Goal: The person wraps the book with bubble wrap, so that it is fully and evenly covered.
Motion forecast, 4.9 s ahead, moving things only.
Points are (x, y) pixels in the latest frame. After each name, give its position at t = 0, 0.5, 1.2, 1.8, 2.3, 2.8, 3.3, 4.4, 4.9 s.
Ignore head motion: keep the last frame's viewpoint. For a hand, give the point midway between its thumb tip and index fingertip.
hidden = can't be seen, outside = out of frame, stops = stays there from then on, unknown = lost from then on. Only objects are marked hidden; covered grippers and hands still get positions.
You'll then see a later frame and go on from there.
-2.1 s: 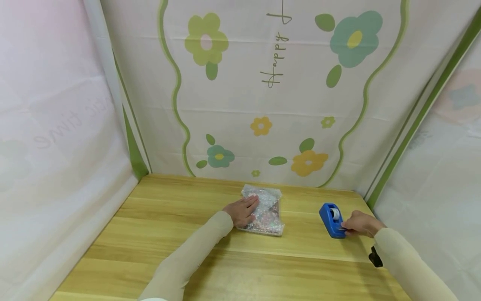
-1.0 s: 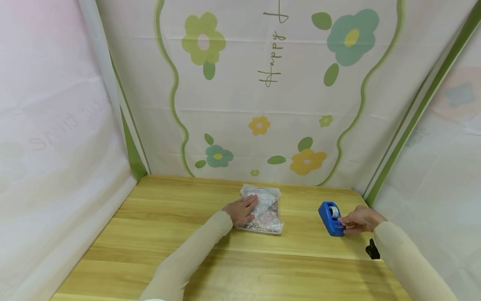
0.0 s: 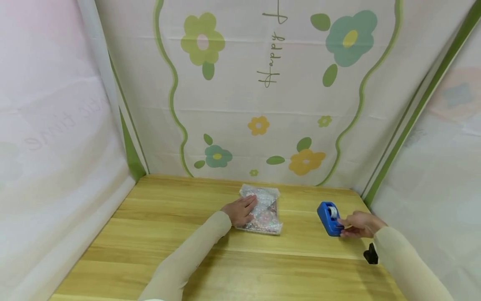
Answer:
strip of clear tape: hidden (339, 227) (342, 232) (346, 235) (343, 232) (342, 232) (342, 231) (340, 231) (322, 223)
right hand: (345, 224) (344, 231) (350, 240) (349, 244) (347, 241) (345, 239) (342, 235) (341, 236) (322, 230)

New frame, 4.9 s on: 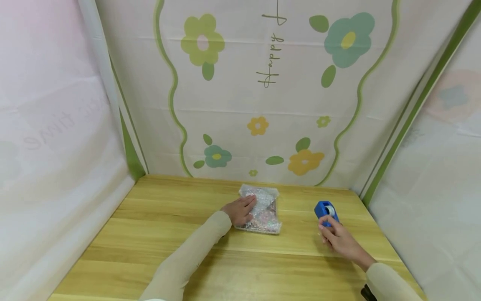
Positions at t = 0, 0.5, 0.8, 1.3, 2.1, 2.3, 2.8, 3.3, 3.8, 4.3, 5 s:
strip of clear tape: (321, 222) (292, 215) (273, 213) (261, 208) (260, 208) stops
right hand: (321, 229) (293, 221) (276, 212) (264, 205) stops

